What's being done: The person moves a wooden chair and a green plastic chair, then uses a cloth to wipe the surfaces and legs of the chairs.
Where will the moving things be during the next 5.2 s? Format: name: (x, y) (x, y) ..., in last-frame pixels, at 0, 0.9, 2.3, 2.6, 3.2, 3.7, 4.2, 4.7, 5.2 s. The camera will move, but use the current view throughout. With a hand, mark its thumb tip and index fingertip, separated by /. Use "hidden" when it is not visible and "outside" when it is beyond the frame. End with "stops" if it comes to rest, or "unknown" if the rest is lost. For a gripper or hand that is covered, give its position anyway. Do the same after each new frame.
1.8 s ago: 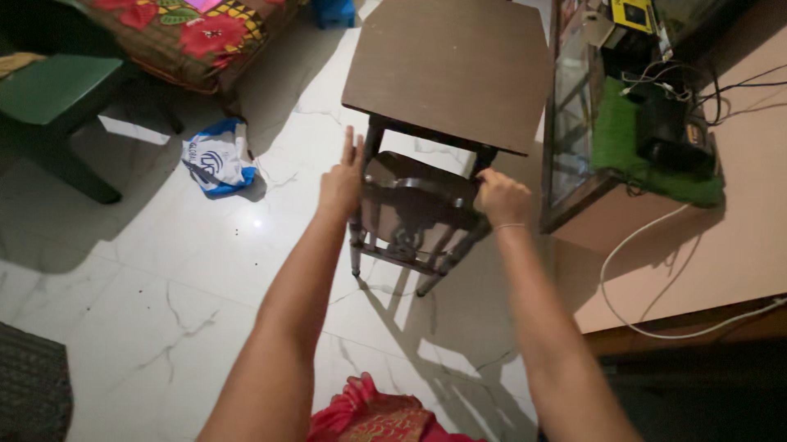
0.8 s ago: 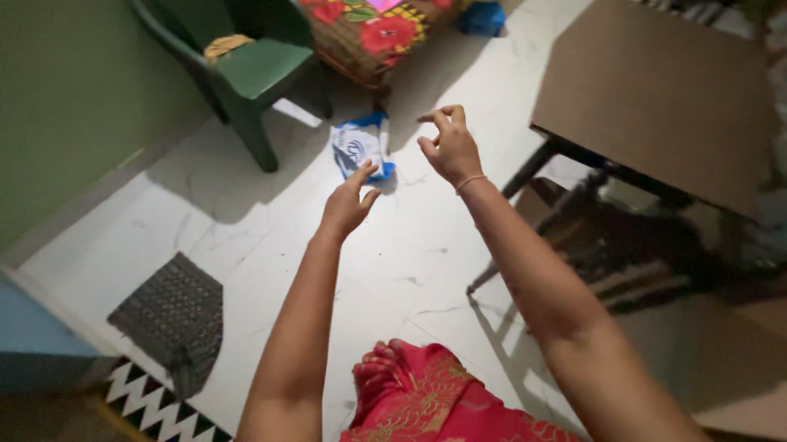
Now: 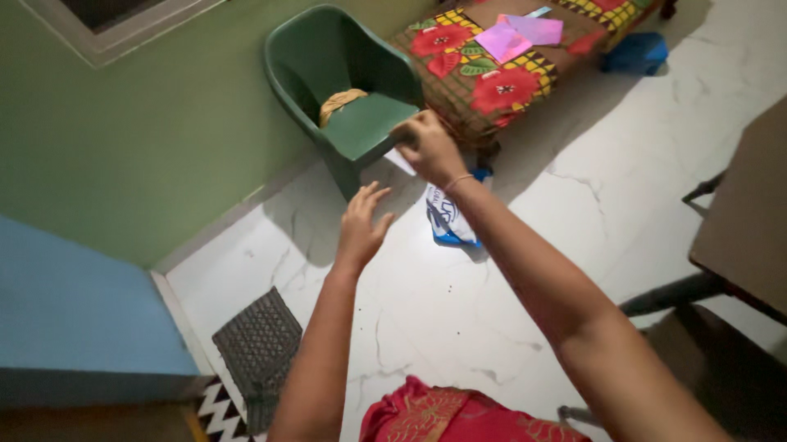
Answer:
green plastic chair: (350, 110) (350, 110) (350, 110) (361, 108) (364, 109) (376, 106) stops
left hand: (392, 216)/(386, 189) (257, 102)/(249, 82) (297, 59)/(299, 45) (298, 64)/(300, 49) (300, 66)/(302, 55) (348, 87)/(350, 67) (411, 123)/(424, 103) (445, 188)/(454, 190) (566, 232)/(571, 239)
right hand: (397, 143)/(395, 132) (268, 53)/(261, 41) (294, 7)/outside (300, 23)/(304, 15) (304, 33)/(310, 25) (339, 65)/(347, 54) (405, 118)/(416, 106) (445, 210)/(455, 201) (557, 260)/(600, 256)

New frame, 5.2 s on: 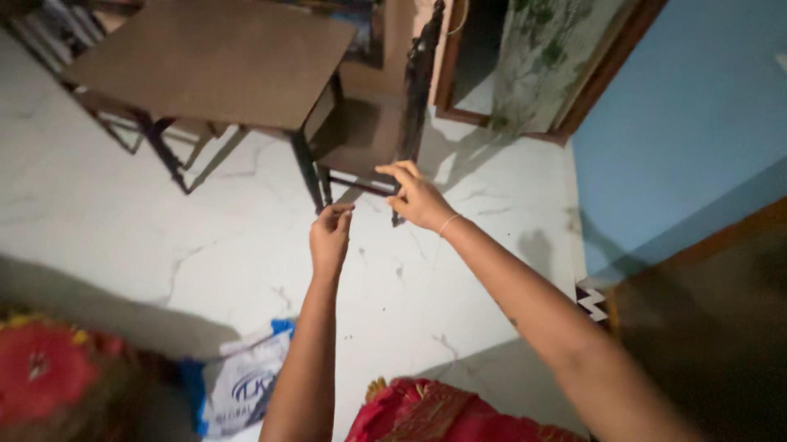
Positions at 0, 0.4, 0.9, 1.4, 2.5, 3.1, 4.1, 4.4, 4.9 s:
dark wooden chair: (375, 135) (375, 135) (375, 135) (365, 129) (389, 137) (387, 147) (390, 124) (398, 126) (401, 129)
left hand: (348, 212)/(351, 209) (377, 148)/(376, 147) (408, 76)/(399, 62) (394, 84)/(391, 87) (388, 88)/(384, 96) (429, 97)/(423, 106) (390, 89)/(389, 95) (390, 96)/(393, 105) (398, 101)/(398, 107)
right hand: (390, 203)/(379, 173) (417, 148)/(414, 104) (427, 92)/(420, 66) (400, 78)/(391, 63) (387, 82)/(384, 86) (413, 79)/(410, 84) (396, 65)/(390, 71) (419, 25)/(394, 48) (418, 19)/(409, 5)

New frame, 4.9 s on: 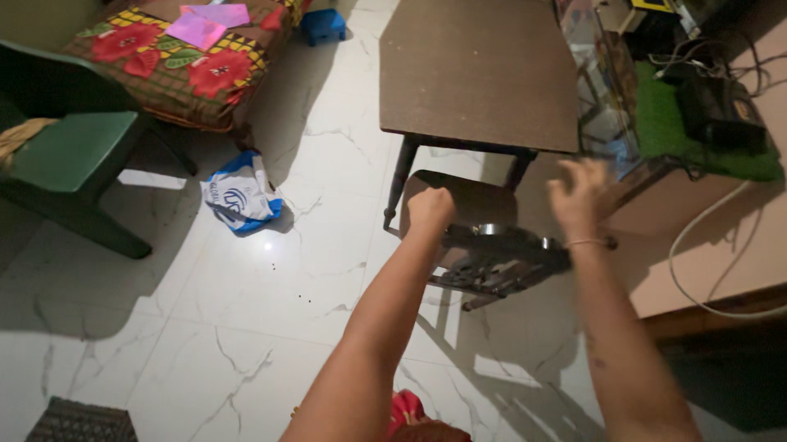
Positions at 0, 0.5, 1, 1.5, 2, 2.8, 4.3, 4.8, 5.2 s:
dark wooden chair: (480, 246) (472, 246) (462, 245) (462, 246) (455, 245) (464, 241) (464, 241) (447, 237) (424, 227)
left hand: (443, 200)/(443, 206) (436, 201)/(436, 206) (415, 210)/(413, 212) (419, 200)/(418, 204) (434, 205)/(445, 207) (430, 179)/(440, 184) (447, 195)/(429, 197) (421, 163)/(413, 174) (388, 141)/(382, 149)
right hand: (551, 185)/(562, 166) (587, 213)/(576, 209) (556, 209)/(552, 203) (561, 220)/(558, 213) (566, 216)/(564, 210) (571, 206)/(567, 201) (583, 193)/(575, 190) (568, 203)/(559, 198) (519, 208)/(510, 208)

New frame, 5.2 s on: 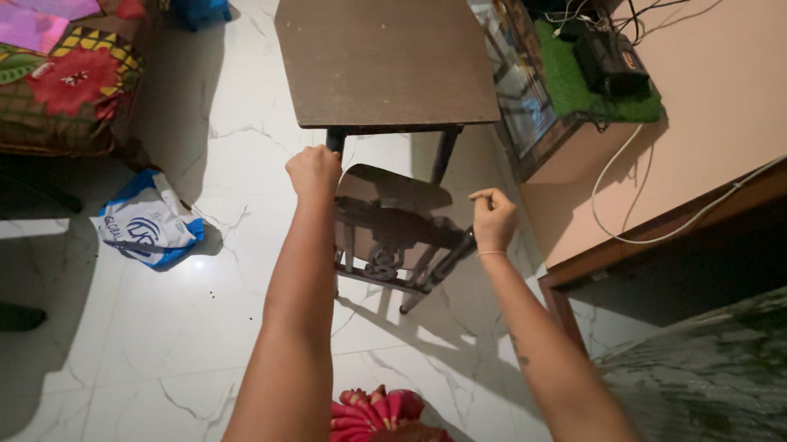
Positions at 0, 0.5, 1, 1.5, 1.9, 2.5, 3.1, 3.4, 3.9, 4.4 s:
dark wooden chair: (391, 236) (383, 243) (378, 270) (374, 297) (375, 318) (388, 325) (353, 353) (335, 373) (333, 352) (372, 315)
left hand: (330, 154)/(324, 164) (327, 166)/(328, 175) (332, 211)/(334, 213) (321, 251)/(321, 248) (331, 304)/(330, 286) (338, 291)/(339, 291) (309, 260)/(311, 253) (278, 274)/(281, 269) (269, 325)/(282, 314) (354, 331)/(358, 324)
right hand: (483, 198)/(474, 199) (488, 209)/(475, 211) (500, 243)/(491, 243) (495, 291)/(483, 287) (498, 298)/(486, 299) (512, 298)/(505, 297) (456, 392)/(446, 388) (430, 407)/(418, 402) (455, 329)/(441, 322) (507, 290)/(498, 276)

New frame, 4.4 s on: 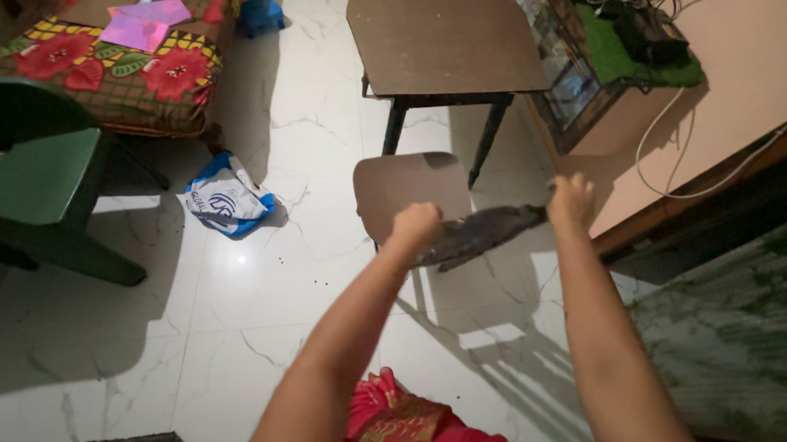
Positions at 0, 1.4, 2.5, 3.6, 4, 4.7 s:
dark wooden chair: (443, 221) (448, 209) (424, 209) (452, 211) (459, 204) (461, 175)
left hand: (431, 227)/(433, 223) (404, 174)/(408, 173) (362, 157)/(361, 161) (418, 222)/(414, 223) (410, 196)/(406, 195) (421, 129)/(418, 133)
right hand: (559, 197)/(551, 186) (536, 217)/(529, 214) (482, 226)/(486, 227) (546, 218)/(552, 220) (539, 194)/(535, 192) (548, 148)/(543, 149)

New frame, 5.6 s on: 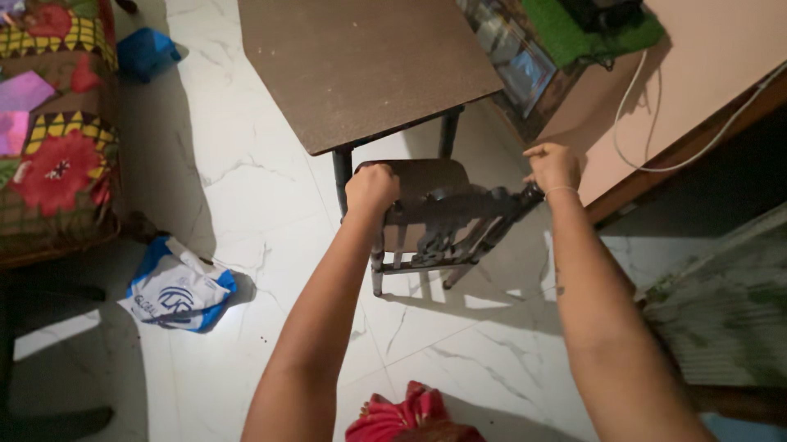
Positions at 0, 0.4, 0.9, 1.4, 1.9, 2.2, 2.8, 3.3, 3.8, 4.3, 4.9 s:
dark wooden chair: (433, 221) (440, 226) (464, 232) (484, 229) (503, 236) (492, 245) (489, 250) (491, 242) (482, 232) (489, 223) (485, 236)
left hand: (391, 178)/(387, 179) (415, 194)/(410, 192) (421, 205)/(414, 209) (425, 216)/(416, 227) (436, 207)/(429, 218) (419, 212)/(416, 216) (423, 209)/(418, 211) (427, 197)/(412, 191) (478, 157)/(474, 126) (437, 175)/(446, 174) (434, 221)/(433, 220)
right hand: (533, 157)/(524, 156) (544, 155)/(534, 155) (541, 150)/(533, 154) (565, 170)/(553, 174) (593, 206)/(580, 209) (590, 212)/(577, 218) (592, 197)/(577, 206) (584, 181)/(571, 189) (582, 159)/(572, 167) (599, 155)/(585, 161) (599, 201)/(583, 204)

